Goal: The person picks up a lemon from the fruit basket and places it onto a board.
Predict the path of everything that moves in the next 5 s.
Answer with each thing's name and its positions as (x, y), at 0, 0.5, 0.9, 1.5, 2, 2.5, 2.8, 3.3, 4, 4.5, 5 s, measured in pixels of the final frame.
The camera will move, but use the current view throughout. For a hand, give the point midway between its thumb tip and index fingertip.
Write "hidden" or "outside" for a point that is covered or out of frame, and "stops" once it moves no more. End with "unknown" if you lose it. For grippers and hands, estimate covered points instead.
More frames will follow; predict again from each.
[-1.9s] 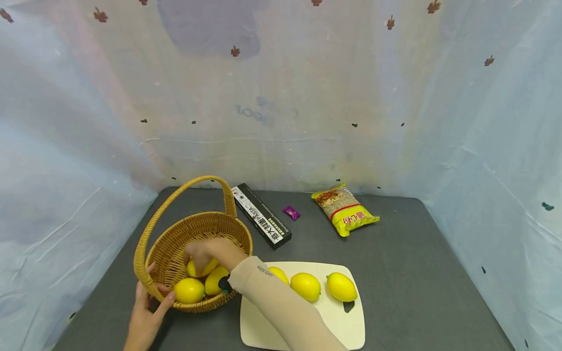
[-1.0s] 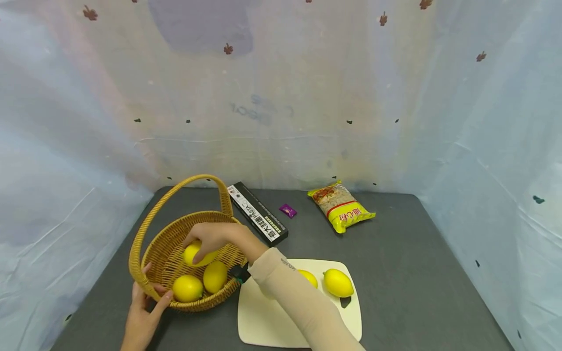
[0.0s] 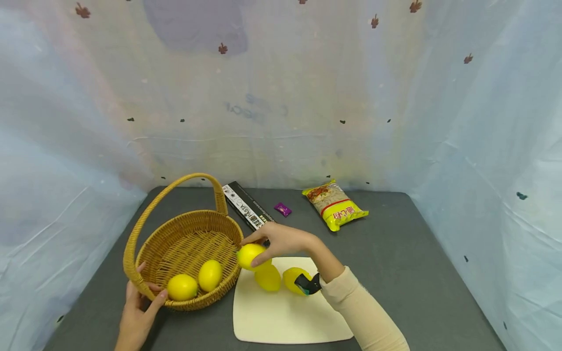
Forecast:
yellow lemon: (254, 257) (287, 265) (300, 277) (322, 303) (329, 316) (332, 317) (333, 316) (333, 321) (333, 316) stops
right hand: (240, 257) (277, 265) (292, 278) (312, 307) (319, 320) stops

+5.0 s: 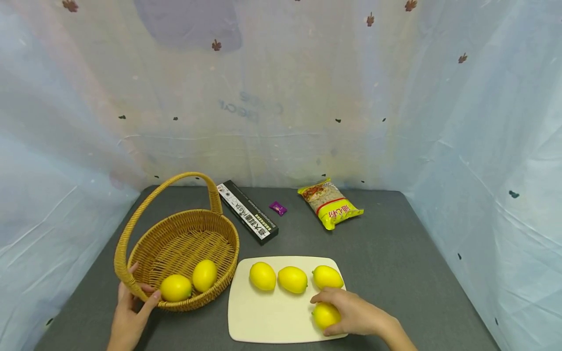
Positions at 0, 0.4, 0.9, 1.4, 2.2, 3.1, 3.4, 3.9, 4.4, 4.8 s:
right hand: (313, 323) (309, 311) (275, 275) (223, 257) (173, 253) (187, 294) (194, 288) (195, 285) (194, 284) (187, 277)

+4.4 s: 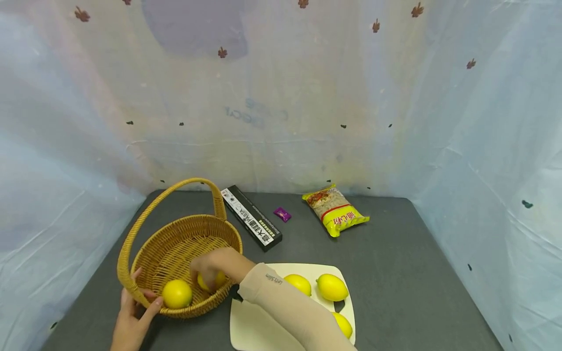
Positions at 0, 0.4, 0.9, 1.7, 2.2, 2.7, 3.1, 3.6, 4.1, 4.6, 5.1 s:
yellow lemon: (211, 279) (205, 276) (206, 267) (239, 274) (266, 292) (283, 325) (292, 331) (294, 331) (297, 329) (296, 332) (291, 335)
right hand: (197, 289) (190, 282) (192, 271) (225, 277) (253, 295) (271, 333) (283, 342) (284, 342) (286, 337) (278, 336) (260, 299)

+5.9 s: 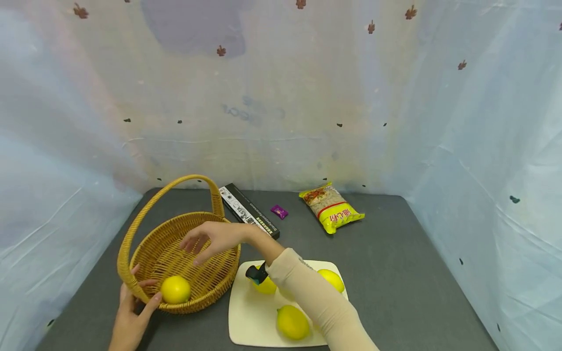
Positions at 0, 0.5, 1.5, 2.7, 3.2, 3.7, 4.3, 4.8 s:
yellow lemon: (176, 290) (176, 290) (188, 291) (189, 289) (193, 285) (200, 288) (216, 297) (239, 305)
right hand: (182, 259) (158, 273) (167, 297) (171, 294) (176, 289) (185, 291) (201, 302) (226, 309)

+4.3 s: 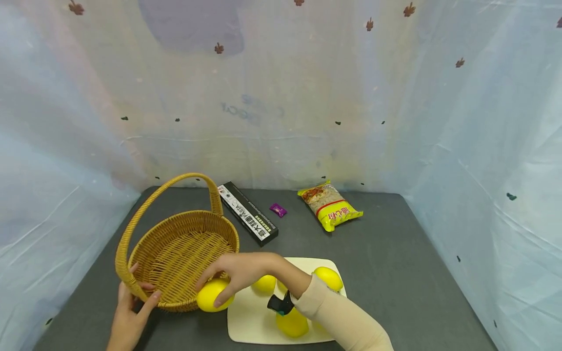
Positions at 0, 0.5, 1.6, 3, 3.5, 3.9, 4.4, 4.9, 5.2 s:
yellow lemon: (215, 295) (238, 303) (251, 319) (255, 331) (255, 331) (255, 331) (254, 322) (254, 314) (253, 309)
right hand: (200, 301) (225, 307) (237, 326) (245, 303) (278, 263) (281, 265) unknown

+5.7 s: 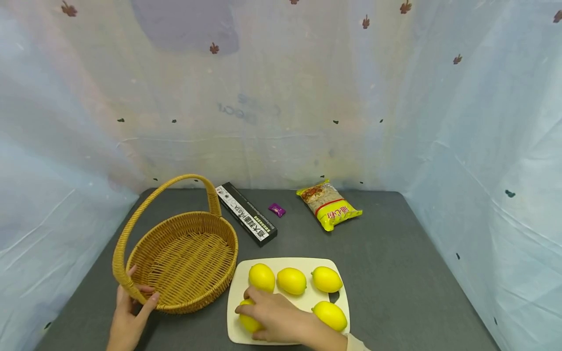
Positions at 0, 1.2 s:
right hand: (239, 328) (246, 315)

